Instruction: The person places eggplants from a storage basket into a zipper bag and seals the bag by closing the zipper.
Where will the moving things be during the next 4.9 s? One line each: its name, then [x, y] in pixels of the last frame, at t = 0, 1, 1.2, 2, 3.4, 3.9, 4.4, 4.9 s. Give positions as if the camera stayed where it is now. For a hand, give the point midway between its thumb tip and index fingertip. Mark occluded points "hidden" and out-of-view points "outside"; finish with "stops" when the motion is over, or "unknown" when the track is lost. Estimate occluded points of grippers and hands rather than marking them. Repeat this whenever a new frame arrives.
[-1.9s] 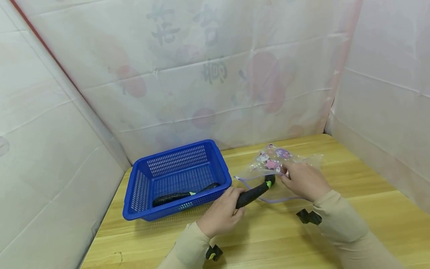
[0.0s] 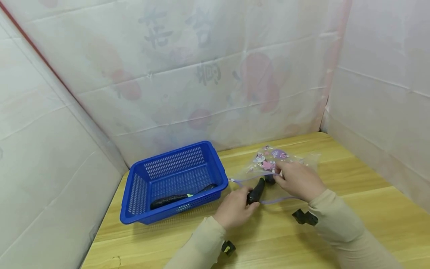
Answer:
dark purple eggplant: [255, 194] [267, 188] [268, 186] [270, 180] hidden hidden hidden hidden
left hand: [263, 197] [274, 194] [276, 194] [282, 188] unknown

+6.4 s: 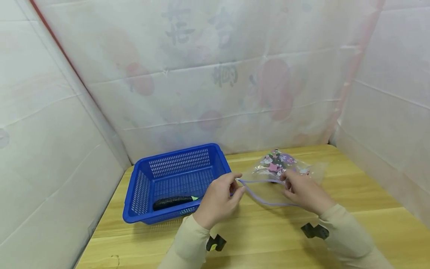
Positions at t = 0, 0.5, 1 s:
left hand: [251, 182] [243, 179] [230, 181]
right hand: [289, 187] [289, 180] [290, 178]

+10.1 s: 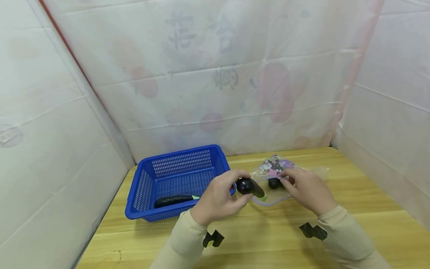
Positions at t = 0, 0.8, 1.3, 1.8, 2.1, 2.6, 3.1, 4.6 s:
clear zipper bag with cartoon print: hidden [280, 179] [279, 180] [279, 184] [278, 186] stops
dark purple eggplant: hidden [259, 195] [259, 200] [262, 205] [263, 207] [265, 205] [266, 204] hidden

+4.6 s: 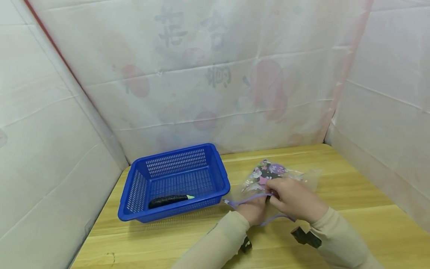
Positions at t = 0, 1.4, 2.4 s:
left hand: [273, 205] [279, 214] [246, 200]

